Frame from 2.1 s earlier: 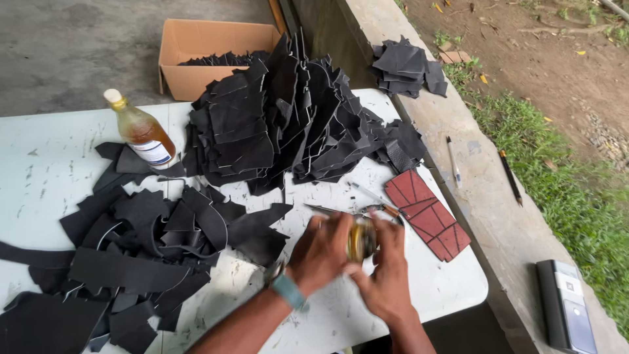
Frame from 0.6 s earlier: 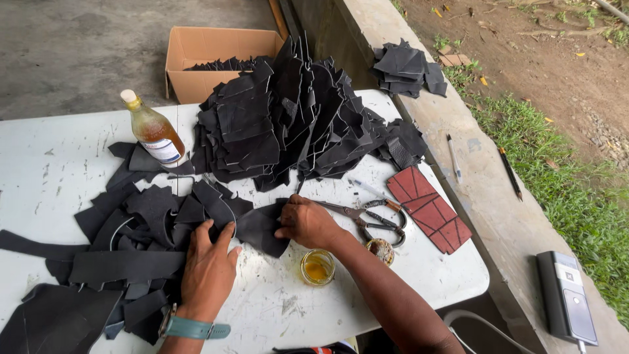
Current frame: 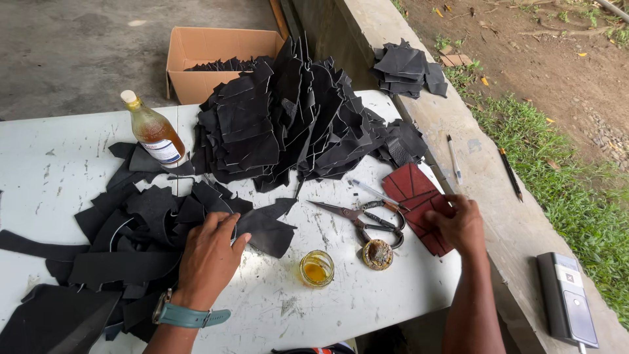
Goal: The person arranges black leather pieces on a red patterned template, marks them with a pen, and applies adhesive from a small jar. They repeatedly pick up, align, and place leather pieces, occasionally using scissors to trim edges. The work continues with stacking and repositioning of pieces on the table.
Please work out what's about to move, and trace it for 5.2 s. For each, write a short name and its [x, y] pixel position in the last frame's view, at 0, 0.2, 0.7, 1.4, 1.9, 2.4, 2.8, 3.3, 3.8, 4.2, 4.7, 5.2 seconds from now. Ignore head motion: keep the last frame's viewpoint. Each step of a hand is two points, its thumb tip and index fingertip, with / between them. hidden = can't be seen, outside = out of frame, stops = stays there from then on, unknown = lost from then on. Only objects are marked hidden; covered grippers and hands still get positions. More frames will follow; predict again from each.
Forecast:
crusty gold jar lid: [377, 255] [377, 255] [377, 255] [383, 248] [360, 246] stops
red patterned template: [421, 207] [422, 180] [334, 179] stops
rectangular black leather piece: [267, 233] [267, 233] [267, 233] [267, 233] [267, 233] [270, 235] [247, 229] [474, 216] [447, 261] stops
pointed black leather piece: hidden hidden hidden hidden hidden hidden hidden [264, 215] [283, 211] [274, 224] [258, 244] [245, 256]
pile of black leather scraps: [128, 251] [128, 251] [128, 251] [128, 251] [128, 251] [126, 248] [128, 241] [133, 231] stops
left hand: [248, 238]/[233, 216] [251, 233]/[236, 212] [252, 235]/[243, 214] [248, 238]/[237, 216] [161, 295]/[108, 264] [129, 291]/[87, 264] [134, 282]/[91, 257] [161, 229]/[135, 216] [273, 218]/[266, 207] [268, 234]/[265, 218] [255, 261]/[244, 247] [250, 267]/[251, 242]
right hand: [430, 215]/[447, 200] [453, 186]/[448, 178] [396, 197]/[396, 189] [376, 251]/[387, 205] [384, 253]/[393, 233] [232, 291]/[251, 255] [281, 230]/[268, 225] [456, 241]/[465, 224] [326, 290]/[323, 263] [324, 276]/[323, 257] [335, 289]/[325, 259] [357, 294]/[335, 257]

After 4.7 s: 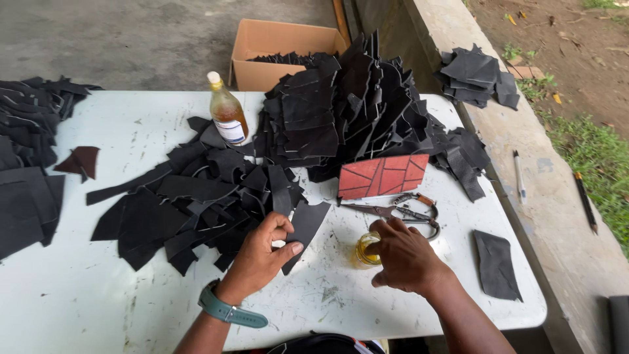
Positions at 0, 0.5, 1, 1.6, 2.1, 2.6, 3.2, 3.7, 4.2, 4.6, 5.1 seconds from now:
pointed black leather piece: [306, 229] [293, 238] [306, 261] [322, 275] [311, 263] [304, 247] [309, 244] [326, 240] [323, 239] [317, 228] [317, 244]
left hand: [300, 245]/[291, 231] [296, 250]/[298, 228] [301, 257]/[307, 221] [315, 276]/[323, 241] [304, 255]/[313, 234] [298, 266]/[301, 233] [298, 277]/[304, 240] [316, 283]/[321, 241] [313, 277]/[318, 233] [307, 270]/[312, 229] [306, 288]/[314, 244]
right hand: [374, 284]/[366, 253] [397, 291]/[377, 253] [392, 305]/[376, 257] [363, 269]/[358, 220] [332, 333]/[320, 293] [360, 303]/[357, 261] [393, 294]/[377, 258] [372, 325]/[344, 249] [349, 321]/[327, 279] [340, 331]/[323, 317] [348, 293]/[330, 261]

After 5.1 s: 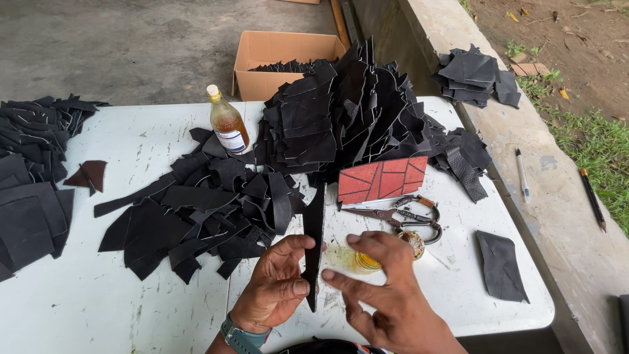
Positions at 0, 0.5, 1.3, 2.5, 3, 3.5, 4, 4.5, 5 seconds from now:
pointed black leather piece: [313, 241] [293, 259] [210, 210] [313, 264] stops
tapered black leather strip: [279, 202] [279, 202] [279, 202] [263, 178] [279, 201] [277, 218] [300, 266] [304, 271] [300, 255]
left hand: [307, 285]/[314, 242] [287, 284]/[294, 256] [223, 225]/[223, 220] [268, 196]/[275, 194] [278, 194]/[264, 172] [284, 218]/[279, 182] [304, 257]/[313, 214] [307, 263]/[320, 218] [304, 251]/[308, 222]
right hand: [348, 289]/[327, 257] [363, 257]/[374, 206] [270, 233]/[281, 177] [378, 284]/[364, 251] [390, 287]/[371, 260] [403, 290]/[394, 268] [373, 299]/[351, 238] [350, 298]/[331, 246] [338, 308]/[328, 271]

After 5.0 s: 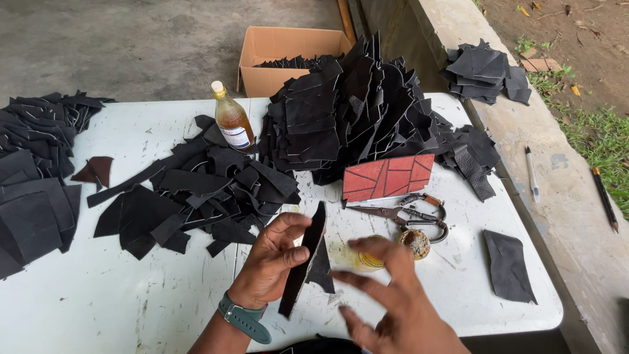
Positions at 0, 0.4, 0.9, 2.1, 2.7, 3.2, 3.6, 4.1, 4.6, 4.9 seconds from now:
pointed black leather piece: [321, 268] [321, 268] [321, 268] [321, 268] [321, 268] [321, 268] [321, 268] [321, 268] [304, 230] [322, 233]
tapered black leather strip: [304, 258] [309, 255] [310, 250] [312, 228] [320, 253] [319, 259] [324, 262] [293, 232] [272, 237] [307, 236]
left hand: [307, 252]/[312, 223] [306, 263]/[313, 225] [307, 269]/[310, 242] [313, 258]/[307, 213] [312, 286]/[320, 234] [303, 258]/[300, 251] [312, 273]/[320, 252] [279, 235]/[282, 233] [258, 237]/[262, 233] [296, 232]/[297, 233]
right hand: [342, 310]/[332, 273] [333, 305]/[323, 246] [389, 274]/[383, 253] [339, 331]/[329, 286] [342, 305]/[327, 262] [388, 253]/[391, 204] [366, 296]/[367, 248] [332, 330]/[326, 294] [299, 308]/[297, 272] [310, 313]/[309, 285]

